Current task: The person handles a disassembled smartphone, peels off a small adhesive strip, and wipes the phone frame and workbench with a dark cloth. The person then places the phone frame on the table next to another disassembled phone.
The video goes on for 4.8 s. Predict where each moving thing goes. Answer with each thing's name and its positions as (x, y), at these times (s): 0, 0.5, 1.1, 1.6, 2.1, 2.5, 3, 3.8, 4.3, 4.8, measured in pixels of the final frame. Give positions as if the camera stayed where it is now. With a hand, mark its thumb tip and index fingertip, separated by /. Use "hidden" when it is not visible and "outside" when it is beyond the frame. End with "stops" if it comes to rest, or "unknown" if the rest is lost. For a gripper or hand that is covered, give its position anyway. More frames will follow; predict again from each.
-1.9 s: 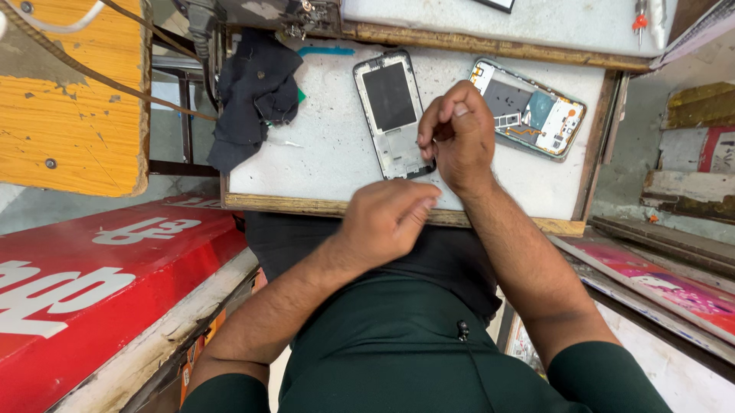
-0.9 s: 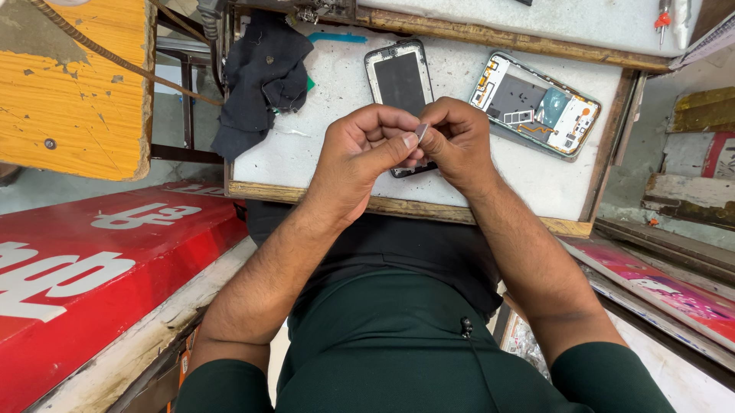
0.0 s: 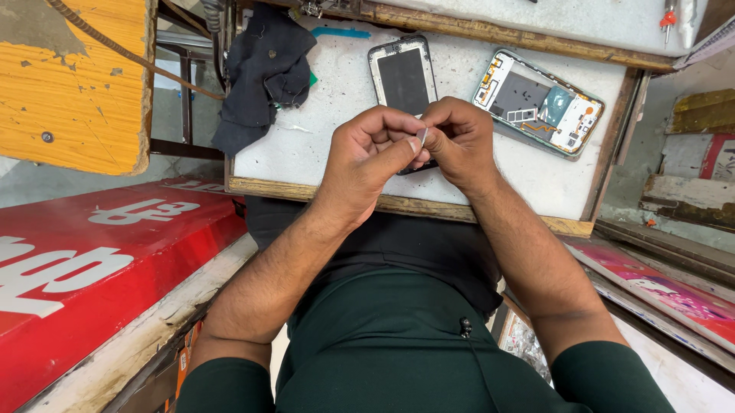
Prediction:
small grey adhesive strip: (423, 137) (422, 132) (421, 131) (417, 135) (424, 127) (410, 119) (414, 122) (419, 134) (419, 131) (416, 130)
left hand: (414, 140)/(420, 130) (415, 139)/(419, 126) (410, 131)/(419, 124) (410, 136)/(414, 128) (415, 134)/(420, 122) (393, 134)/(401, 121) (403, 128)/(410, 121) (411, 137)/(414, 129) (412, 137)/(416, 131) (405, 129)/(411, 123)
right hand: (425, 133)/(421, 131) (423, 133)/(421, 131) (421, 130)/(422, 128) (415, 133)/(419, 132) (414, 127)/(425, 129) (429, 119)/(424, 120) (425, 127)/(432, 117) (418, 134)/(427, 125) (414, 126)/(428, 128) (413, 127)/(422, 126)

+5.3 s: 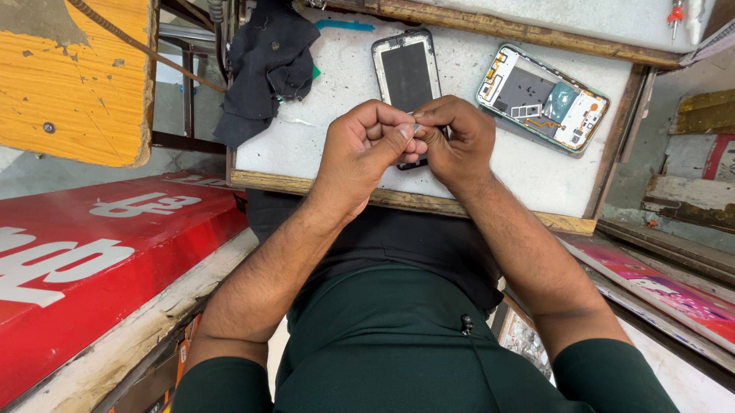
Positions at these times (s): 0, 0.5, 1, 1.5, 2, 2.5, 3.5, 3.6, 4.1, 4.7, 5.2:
small grey adhesive strip: (416, 127) (417, 124) (418, 124) (419, 125) (420, 126) (421, 128) (412, 123) (411, 124) (412, 119) (415, 119) (402, 118)
left hand: (408, 129)/(412, 123) (409, 129)/(414, 126) (427, 207)/(439, 195) (412, 171)/(415, 163) (411, 131)/(419, 115) (414, 139)/(419, 127) (404, 127)/(411, 120) (403, 128)/(408, 121) (402, 126)/(406, 119) (408, 128)/(411, 122) (378, 126)/(386, 118)
right hand: (412, 123)/(423, 123) (417, 120)/(430, 126) (439, 107)/(434, 102) (442, 112)/(443, 103) (420, 125)/(431, 118) (417, 124)/(430, 123) (414, 118)/(425, 117) (414, 118)/(424, 119) (417, 114)/(422, 114) (419, 113)/(427, 120) (414, 119)/(411, 111)

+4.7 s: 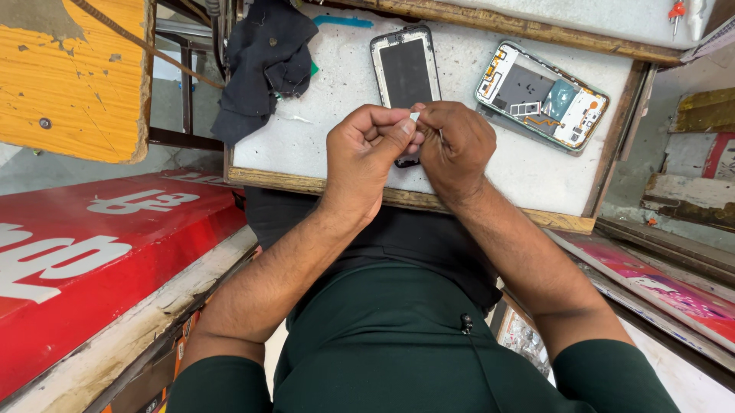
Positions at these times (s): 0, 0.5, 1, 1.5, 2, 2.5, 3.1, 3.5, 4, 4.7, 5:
left hand: (407, 125)/(410, 118) (377, 123)/(385, 114) (395, 131)/(396, 104) (408, 129)/(414, 118) (403, 132)/(410, 119) (406, 128)/(410, 118) (399, 120)/(404, 113) (391, 121)/(400, 114) (396, 119)/(402, 109) (399, 122)/(406, 115) (398, 135)/(405, 129)
right hand: (418, 110)/(426, 117) (413, 116)/(410, 107) (431, 114)/(438, 100) (416, 122)/(425, 118) (411, 122)/(422, 120) (411, 116)/(423, 122) (413, 112)/(416, 120) (405, 114)/(414, 117) (414, 114)/(414, 120) (406, 125)/(412, 127) (410, 115)/(418, 109)

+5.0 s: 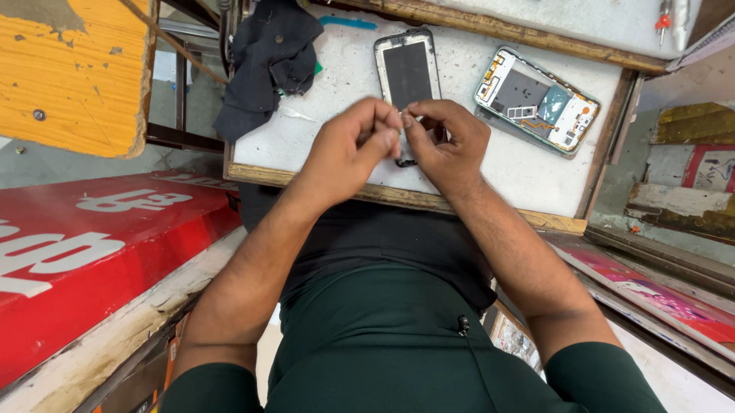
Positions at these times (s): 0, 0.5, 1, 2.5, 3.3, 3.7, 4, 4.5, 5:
small grey adhesive strip: hidden hidden hidden (399, 145) (400, 136) (398, 120) hidden hidden hidden
left hand: (397, 136)/(405, 131) (416, 225)/(420, 221) (398, 199)/(411, 193) (390, 145)/(394, 137) (398, 139)/(395, 136) (366, 131)/(372, 123) (378, 139)/(381, 129) (373, 128)/(375, 116) (398, 189)/(397, 181)
right hand: (408, 118)/(416, 112) (430, 120)/(446, 117) (423, 127)/(439, 124) (397, 141)/(419, 137) (399, 130)/(406, 130) (399, 125)/(407, 120) (403, 124)/(420, 124) (447, 108)/(442, 105) (475, 100)/(480, 96)

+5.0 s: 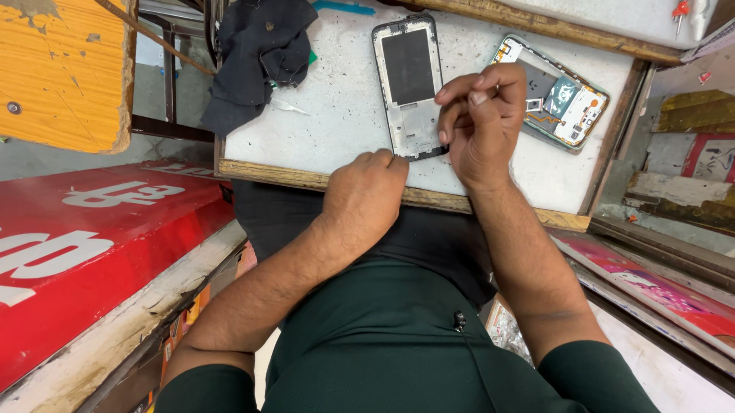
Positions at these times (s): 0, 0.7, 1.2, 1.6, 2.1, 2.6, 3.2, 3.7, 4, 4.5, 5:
small grey adhesive strip: hidden (417, 126) (422, 125) (426, 128) (426, 126) (422, 122) (420, 114) (433, 127) (433, 127) (433, 124) (428, 119)
left hand: (396, 183)/(395, 174) (410, 123)/(407, 117) (415, 134)/(423, 115) (413, 132)/(422, 123) (417, 131)/(422, 123) (419, 130)/(421, 122) (407, 133)/(416, 123) (425, 132)/(430, 117) (425, 136)/(428, 118) (426, 134)/(428, 120) (421, 130)/(426, 114)
right hand: (478, 90)/(483, 86) (430, 122)/(437, 112) (431, 124)/(432, 114) (428, 127)/(428, 119) (425, 125)/(425, 120) (425, 122)/(429, 120) (442, 112)/(437, 107) (434, 128)/(432, 125) (434, 125)/(430, 124) (431, 126)/(430, 123) (433, 119)/(429, 116)

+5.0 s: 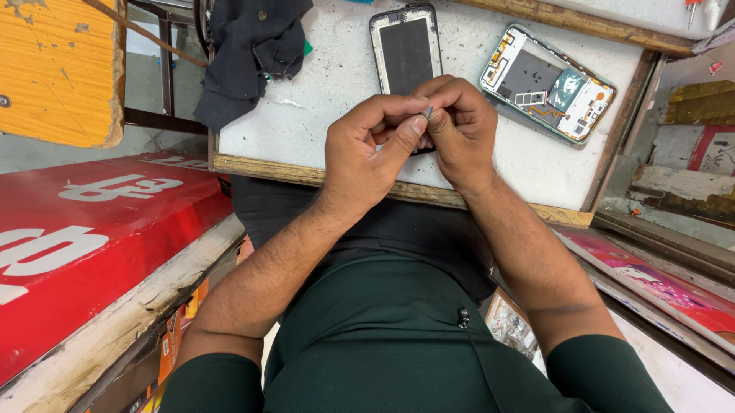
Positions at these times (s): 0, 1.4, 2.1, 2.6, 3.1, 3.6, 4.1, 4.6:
small grey adhesive strip: (428, 112) (435, 112) (429, 109) (431, 111) (432, 113) (433, 115) (437, 121) (446, 125)
left hand: (420, 124)/(426, 107) (426, 119)/(431, 106) (423, 119)/(426, 104) (425, 120)/(426, 107) (389, 112)/(390, 103) (421, 122)/(430, 107) (426, 125)/(435, 116) (431, 123)/(440, 119)

